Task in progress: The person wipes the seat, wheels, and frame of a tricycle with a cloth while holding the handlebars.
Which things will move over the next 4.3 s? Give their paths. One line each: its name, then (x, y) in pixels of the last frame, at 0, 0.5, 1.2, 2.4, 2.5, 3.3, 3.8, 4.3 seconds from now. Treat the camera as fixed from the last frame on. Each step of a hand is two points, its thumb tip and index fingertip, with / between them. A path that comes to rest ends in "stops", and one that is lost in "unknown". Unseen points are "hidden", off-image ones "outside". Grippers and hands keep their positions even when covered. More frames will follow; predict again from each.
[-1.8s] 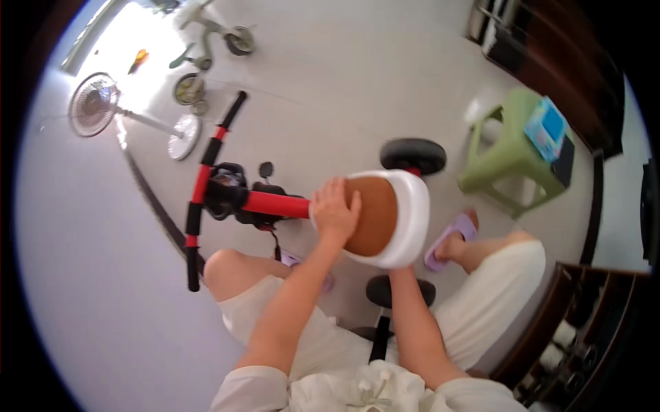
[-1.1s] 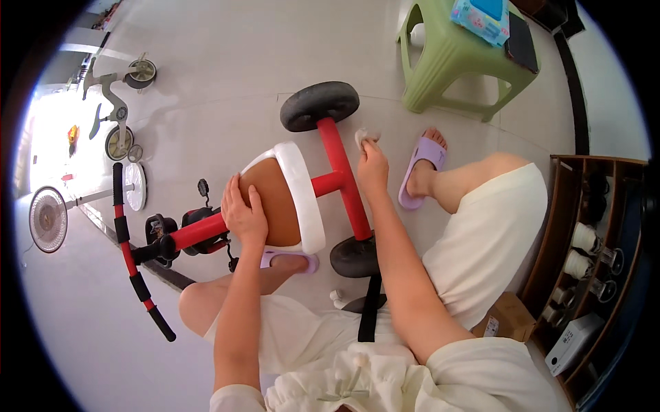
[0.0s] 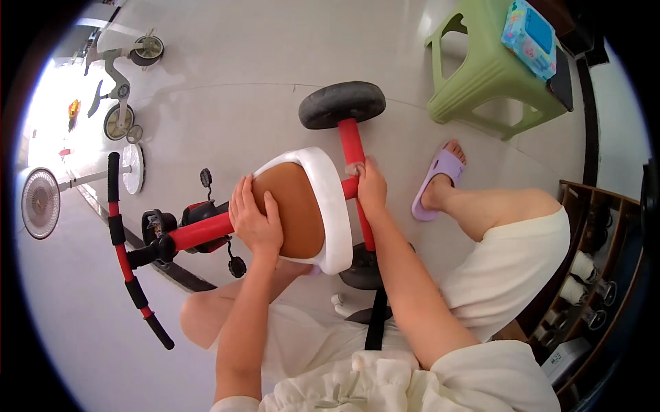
red tricycle with brown and white seat: (289, 211) (294, 211) (291, 208) (305, 201) (307, 198) (312, 201) stops
small grayish wiping cloth: (355, 169) (351, 126) (375, 198) (378, 234) (378, 238) (382, 243) (385, 246) (358, 157)
left hand: (266, 193)/(249, 176) (273, 194)/(256, 177) (269, 189)/(251, 176) (278, 179)/(258, 167) (278, 178)/(258, 166) unknown
right hand: (359, 166)/(365, 157) (348, 124)/(359, 119) (376, 196)/(376, 198) (376, 220)/(371, 209) (379, 227)/(373, 219) (381, 205)/(372, 199) (377, 235)/(371, 235) (361, 207)/(347, 176)

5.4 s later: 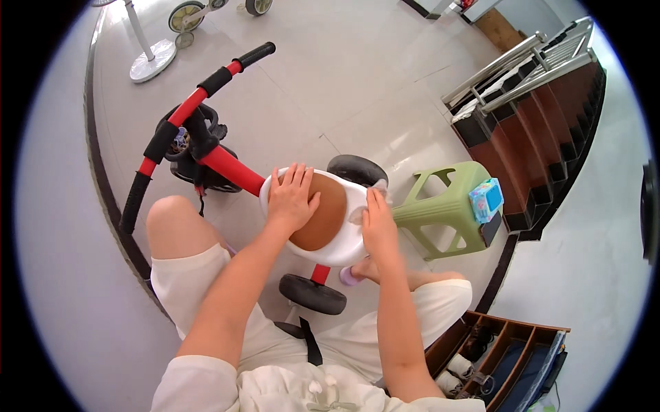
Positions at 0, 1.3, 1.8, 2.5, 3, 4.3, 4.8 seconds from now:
small grayish wiping cloth: (368, 204) (363, 183) (351, 230) (351, 227) (356, 234) (354, 244) (286, 239)
left hand: (315, 192)/(308, 168) (316, 197)/(308, 164) (326, 196)/(316, 166) (326, 196)/(316, 166) (328, 196)/(318, 167) (322, 199)/(322, 170) (323, 200)/(322, 171)
right hand: (365, 210)/(367, 192) (350, 203)/(352, 194) (342, 261)/(345, 254) (342, 257)/(346, 252) (341, 266)/(343, 253) (354, 279)/(346, 262) (302, 268)/(296, 249)

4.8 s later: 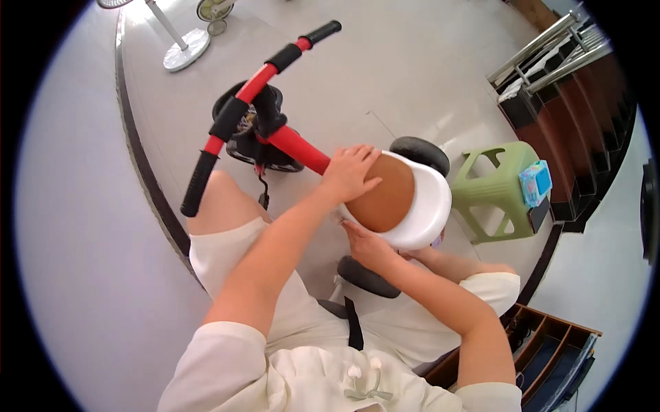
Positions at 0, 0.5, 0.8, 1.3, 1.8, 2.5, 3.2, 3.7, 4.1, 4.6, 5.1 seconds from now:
red tricycle with brown and white seat: (378, 193) (384, 195) (383, 194) (368, 178) (367, 189) (360, 182) (370, 189) (371, 195) (370, 190) stops
small grayish wiping cloth: (341, 217) (368, 236) (395, 221) (395, 199) (340, 158) (345, 153) (351, 149) (389, 155) (335, 159) (329, 184) (344, 217)
left hand: (379, 180)/(377, 151) (383, 184)/(381, 154) (379, 181)/(378, 152) (397, 192)/(406, 179) (339, 175)/(342, 158) (406, 165)/(399, 166) (349, 155)/(351, 149) (386, 159)/(386, 155) (335, 173)/(336, 161) (340, 197)/(326, 180) (359, 224)/(336, 209)
right hand: (356, 247)/(351, 228) (382, 263)/(375, 246) (407, 231)/(406, 221) (403, 198)/(404, 183) (421, 201)/(435, 189) (418, 201)/(432, 183) (423, 202)/(438, 184) stops

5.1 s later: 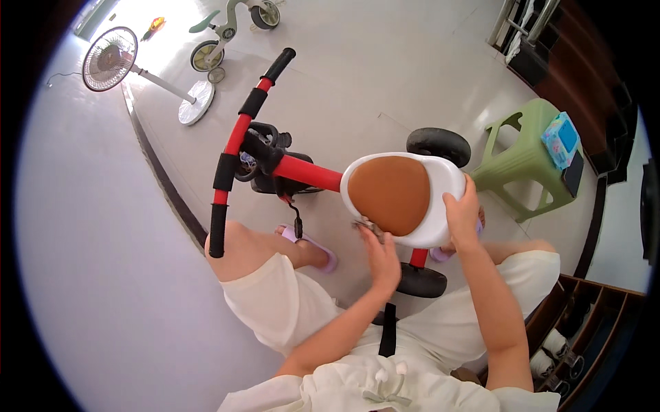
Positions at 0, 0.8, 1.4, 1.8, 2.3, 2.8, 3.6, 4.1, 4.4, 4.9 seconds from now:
small grayish wiping cloth: (368, 228) (364, 230) (389, 239) (389, 239) (394, 234) (339, 210) (336, 208) (342, 171) stops
left hand: (383, 231)/(360, 221) (376, 229)/(363, 228) (409, 238)/(388, 238) (405, 256)/(388, 238) (394, 250)/(395, 236) (349, 223)/(339, 211) (353, 203)/(342, 201) (354, 169)/(339, 171) (392, 155)/(379, 160) (416, 150)/(406, 157)

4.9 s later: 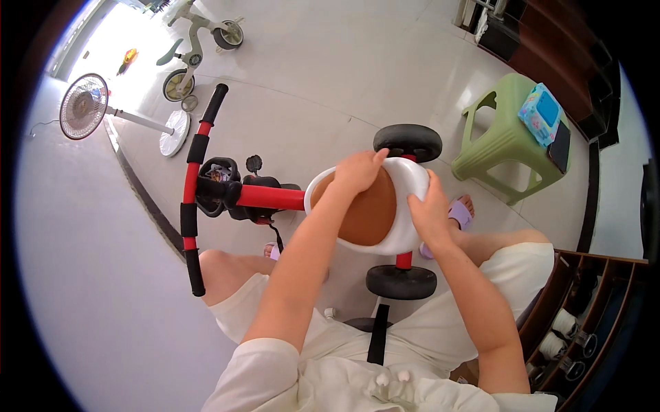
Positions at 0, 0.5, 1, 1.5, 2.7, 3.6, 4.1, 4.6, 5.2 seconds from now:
small grayish wiping cloth: (311, 188) (311, 189) (354, 245) (323, 224) (388, 254) (346, 249) (323, 234) (374, 251) (310, 226)
left hand: (382, 152)/(375, 160) (316, 202)/(311, 190) (373, 251)/(356, 239) (335, 224)/(321, 218) (370, 246)/(391, 240) (339, 245)/(333, 248) (329, 233)/(320, 225) (382, 249)/(383, 244) (302, 228)/(295, 224)

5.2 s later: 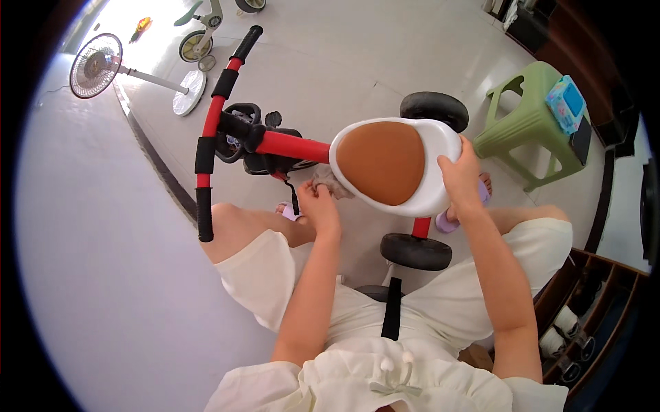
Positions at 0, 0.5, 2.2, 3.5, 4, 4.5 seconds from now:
small grayish wiping cloth: (331, 183) (354, 197) (349, 180) (413, 196) (385, 178) (429, 117)
left hand: (323, 185)/(315, 181) (350, 193)/(344, 188) (349, 187)/(347, 186) (420, 216)/(415, 201) (384, 186)/(381, 177) (402, 193)/(393, 166)
right hand: (445, 158)/(457, 136) (447, 158)/(460, 137) (448, 157)/(462, 135) (466, 140)/(451, 137) (416, 179)/(410, 143) (435, 116)/(430, 104)

